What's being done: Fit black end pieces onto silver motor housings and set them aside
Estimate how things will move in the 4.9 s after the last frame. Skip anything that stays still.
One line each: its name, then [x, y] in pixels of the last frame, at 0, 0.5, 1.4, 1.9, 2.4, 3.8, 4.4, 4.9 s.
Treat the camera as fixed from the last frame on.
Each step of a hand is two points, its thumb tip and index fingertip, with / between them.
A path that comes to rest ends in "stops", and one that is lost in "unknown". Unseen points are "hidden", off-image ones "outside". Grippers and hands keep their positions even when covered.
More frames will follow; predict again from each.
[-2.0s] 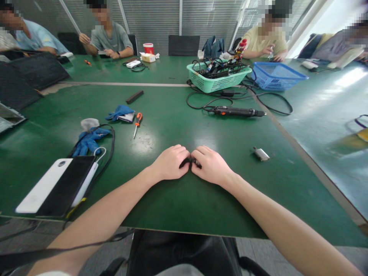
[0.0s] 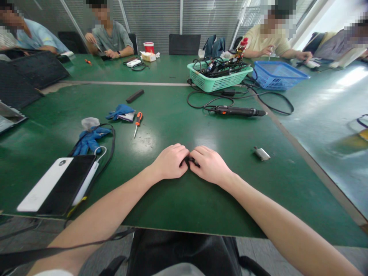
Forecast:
silver motor housing: [195, 162] [194, 162] [196, 162] [234, 139] [238, 139] [195, 149] stops
silver motor housing: [262, 154] [262, 154] [262, 154] [262, 154] hidden [256, 147] [196, 165] [197, 165]
left hand: [184, 162]/[185, 162] [184, 161]/[185, 161] [185, 162]/[187, 160] [184, 161]/[188, 160] [184, 161]/[187, 159] [185, 155]/[186, 153] [184, 156]/[186, 154] [184, 162]/[185, 162]
right hand: [191, 161]/[192, 162] [190, 161]/[191, 163] [195, 160]/[194, 162] [229, 140]/[230, 141] [231, 142]/[236, 137] [252, 152]/[257, 155] [196, 171]/[191, 166] [197, 169]/[192, 164]

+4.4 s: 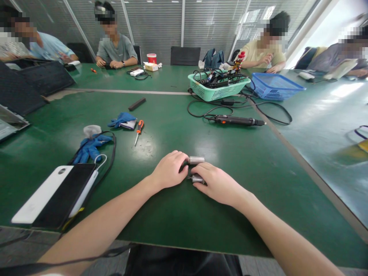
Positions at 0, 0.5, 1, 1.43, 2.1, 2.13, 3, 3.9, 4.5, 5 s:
black end piece: [184, 166] [185, 172] [185, 175] stops
left hand: [185, 167]/[187, 165] [184, 173]/[186, 173] [186, 177]/[186, 177] [187, 177]/[187, 177] [186, 178]/[187, 177] [187, 178]/[187, 177] [186, 178]/[186, 177] [187, 180]/[187, 176] stops

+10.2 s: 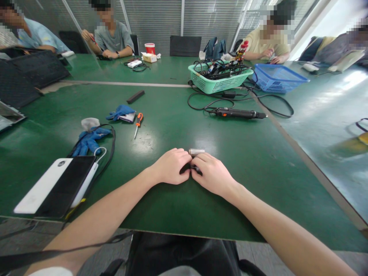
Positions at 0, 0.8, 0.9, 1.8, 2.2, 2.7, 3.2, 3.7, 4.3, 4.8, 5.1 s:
silver motor housing: [196, 169] [196, 169] [196, 169] [196, 169] [196, 169] [195, 169] [195, 169] [195, 169] [195, 169] [200, 169] [215, 166]
right hand: [194, 168]/[193, 170] [194, 168]/[193, 170] [194, 168]/[193, 170] [194, 169]/[193, 171] [193, 169]/[193, 171] [193, 169]/[193, 171] [193, 169]/[193, 171] [193, 169]/[192, 170] [193, 169]/[192, 171] [199, 168]/[198, 169] [217, 160]/[216, 163]

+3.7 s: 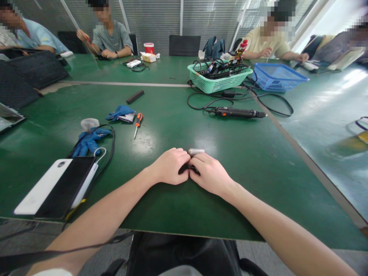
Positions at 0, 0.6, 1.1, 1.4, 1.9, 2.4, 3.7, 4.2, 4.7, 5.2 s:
silver motor housing: [196, 152] [196, 152] [196, 152] [196, 152] [196, 152] [196, 152] [194, 158] [194, 160] stops
silver motor housing: [195, 169] [195, 169] [200, 169] [215, 166] [242, 160] [272, 154] stops
black end piece: [184, 168] [184, 168] [185, 167] [185, 167] [184, 168] [184, 166] [184, 159] stops
left hand: [187, 171]/[185, 168] [187, 171]/[185, 169] [187, 171]/[188, 167] [186, 171]/[188, 167] [186, 170]/[188, 167] [186, 167]/[186, 166] [186, 162]/[186, 161] stops
right hand: [192, 169]/[192, 170] [193, 169]/[192, 171] [199, 167]/[198, 169] [217, 160]/[216, 163] [265, 150]/[265, 149] [231, 139]/[231, 134] [192, 161]/[190, 157] [192, 163]/[189, 159] [191, 164]/[190, 162] [193, 163]/[192, 163]

